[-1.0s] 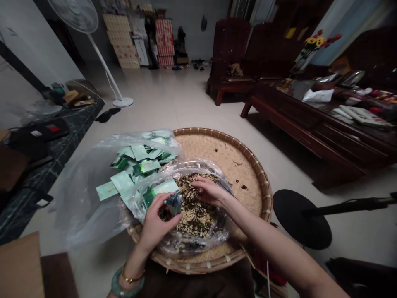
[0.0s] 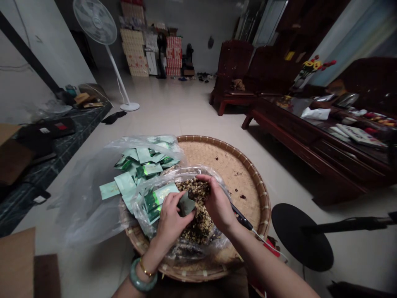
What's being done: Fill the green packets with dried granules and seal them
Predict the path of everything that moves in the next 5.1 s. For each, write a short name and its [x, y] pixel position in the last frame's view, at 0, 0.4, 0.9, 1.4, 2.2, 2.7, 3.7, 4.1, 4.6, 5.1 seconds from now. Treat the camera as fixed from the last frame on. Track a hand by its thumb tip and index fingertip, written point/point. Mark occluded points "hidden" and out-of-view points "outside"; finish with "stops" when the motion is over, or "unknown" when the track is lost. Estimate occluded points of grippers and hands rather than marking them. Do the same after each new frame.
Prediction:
green foil packet: [185, 204] [186, 204] [187, 203] [186, 209] [188, 212] [185, 211] [192, 202] [191, 206] [195, 209] [197, 216]
left hand: [190, 209]/[187, 192] [191, 208]/[187, 191] [192, 207]/[186, 192] [191, 211]/[187, 190] [190, 215]/[189, 193] [185, 213]/[186, 191] [193, 200]/[195, 197] [195, 190]/[188, 189] [198, 199]/[192, 198] [198, 200]/[192, 202]
right hand: [212, 178]/[195, 177] [206, 186]/[191, 179] [215, 183]/[201, 176] [191, 209]/[188, 196] [194, 205]/[188, 205] [191, 215]/[189, 219] [194, 203]/[195, 207] [199, 191]/[198, 182] [199, 196]/[199, 194] [196, 199]/[198, 201]

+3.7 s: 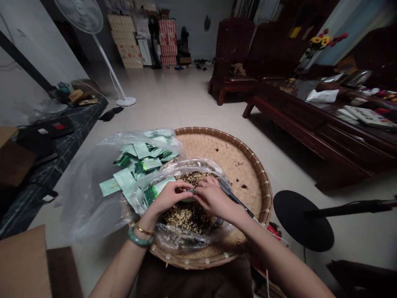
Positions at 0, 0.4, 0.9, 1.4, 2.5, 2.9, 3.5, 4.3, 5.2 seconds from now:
green foil packet: [191, 195] [190, 199] [194, 202] [196, 210] [194, 210] [200, 219] [199, 213] [197, 208] [199, 218]
black handheld heat sealer: [238, 201] [238, 201] [238, 201] [238, 201] [230, 189] [212, 201] [226, 195] [226, 195] [245, 207]
left hand: [192, 193]/[194, 190] [193, 183]/[187, 182] [197, 192]/[191, 191] [197, 193]/[191, 195] [202, 205]/[200, 201] [209, 215]/[206, 204] [208, 211]/[205, 203] [206, 203]/[202, 196] [198, 192]/[197, 202]
right hand: [193, 196]/[195, 199] [197, 184]/[196, 175] [197, 189]/[198, 187] [195, 192]/[198, 194] [228, 199]/[225, 186] [216, 212]/[207, 201] [219, 198]/[212, 194] [219, 198]/[213, 195] [202, 197]/[202, 203]

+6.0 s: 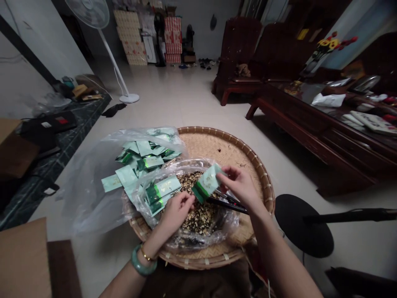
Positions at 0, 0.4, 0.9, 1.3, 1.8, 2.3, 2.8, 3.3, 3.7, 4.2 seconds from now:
green foil packet: [207, 183] [139, 165] stops
green foil packet: [163, 188] [163, 188] [163, 188] [163, 188] [174, 188] [191, 194] [203, 210] [206, 193] [204, 194] [205, 199]
black handheld heat sealer: [228, 203] [228, 203] [228, 203] [222, 193] [238, 200] stops
left hand: [194, 196]/[194, 203] [168, 188]/[167, 179] [167, 188]/[166, 182] [167, 188]/[166, 180] [166, 189]/[167, 180] [172, 194]/[171, 194] [190, 202]/[188, 204] [187, 195]/[189, 191] [178, 191]/[181, 195] [185, 205]/[190, 191]
right hand: [210, 174]/[213, 175] [188, 180]/[184, 173] [207, 198]/[203, 191] [224, 198]/[223, 184] [211, 200]/[207, 190] [195, 199]/[195, 179] [199, 198]/[194, 195] [198, 197]/[194, 197] [205, 194]/[197, 201] [199, 197]/[190, 201]

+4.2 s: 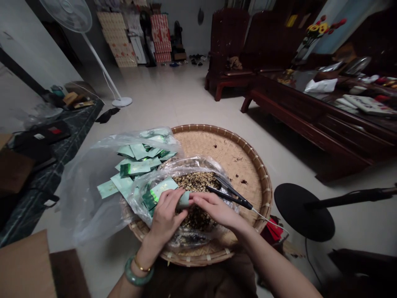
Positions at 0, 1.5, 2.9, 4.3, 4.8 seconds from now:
green foil packet: [182, 199] [176, 195] [182, 198] [182, 205] [181, 211]
left hand: [183, 205]/[186, 190] [176, 200]/[174, 187] [189, 199]/[182, 183] [191, 206]/[184, 190] [189, 214]/[189, 192]
right hand: [194, 195]/[186, 200] [203, 175]/[197, 182] [190, 195]/[184, 183] [193, 203]/[187, 205] [189, 210]/[185, 209]

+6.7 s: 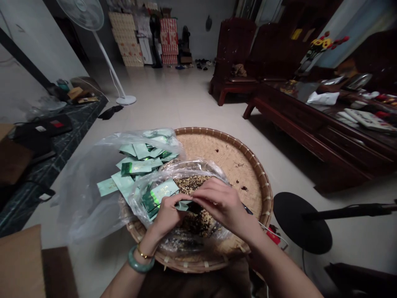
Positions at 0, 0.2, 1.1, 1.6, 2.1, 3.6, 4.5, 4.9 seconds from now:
green foil packet: [187, 206] [186, 204] [188, 204] [185, 206] [185, 207] [189, 214] [189, 212] [191, 222]
black handheld heat sealer: [248, 210] [248, 210] [248, 210] [248, 210] [248, 210] [248, 210] [219, 195] [221, 194]
left hand: [187, 208]/[193, 202] [189, 208]/[191, 200] [192, 208]/[191, 197] [189, 209]/[191, 197] [187, 211]/[193, 196] [192, 200]/[189, 196] [198, 203]/[196, 199] [205, 215]/[197, 205]
right hand: [196, 199]/[188, 196] [198, 204]/[193, 188] [196, 202]/[194, 201] [192, 210]/[190, 205] [187, 212]/[186, 211] [194, 201]/[195, 200] [222, 201]/[223, 185] [227, 202]/[226, 190]

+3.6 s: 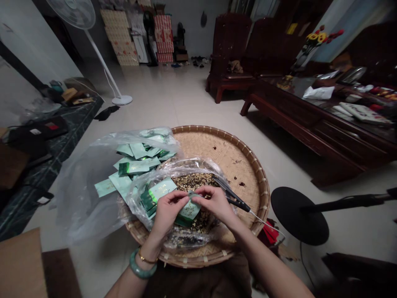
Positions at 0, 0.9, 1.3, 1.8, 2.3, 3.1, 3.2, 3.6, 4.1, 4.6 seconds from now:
green foil packet: [187, 211] [187, 210] [189, 219] [192, 220] [193, 215] [194, 212] [193, 210] [192, 211] [187, 203] [193, 212]
black handheld heat sealer: [234, 198] [217, 191] [218, 191] [213, 203] [209, 196] [208, 193] [208, 192] [208, 193] [224, 193] [240, 208]
left hand: [189, 198]/[187, 194] [195, 200]/[193, 196] [203, 211]/[195, 202] [203, 215]/[197, 203] [205, 214]/[200, 201] [204, 214]/[201, 208] [204, 213]/[202, 204] [202, 210]/[201, 205] [198, 207]/[195, 200] [198, 201]/[197, 200]
right hand: [191, 199]/[193, 197] [220, 197]/[220, 182] [225, 199]/[224, 186] [222, 214]/[212, 200] [213, 205]/[206, 197] [212, 202]/[207, 193] [213, 202]/[207, 191] [211, 201]/[206, 193] [229, 204]/[225, 193] [197, 198]/[198, 204]

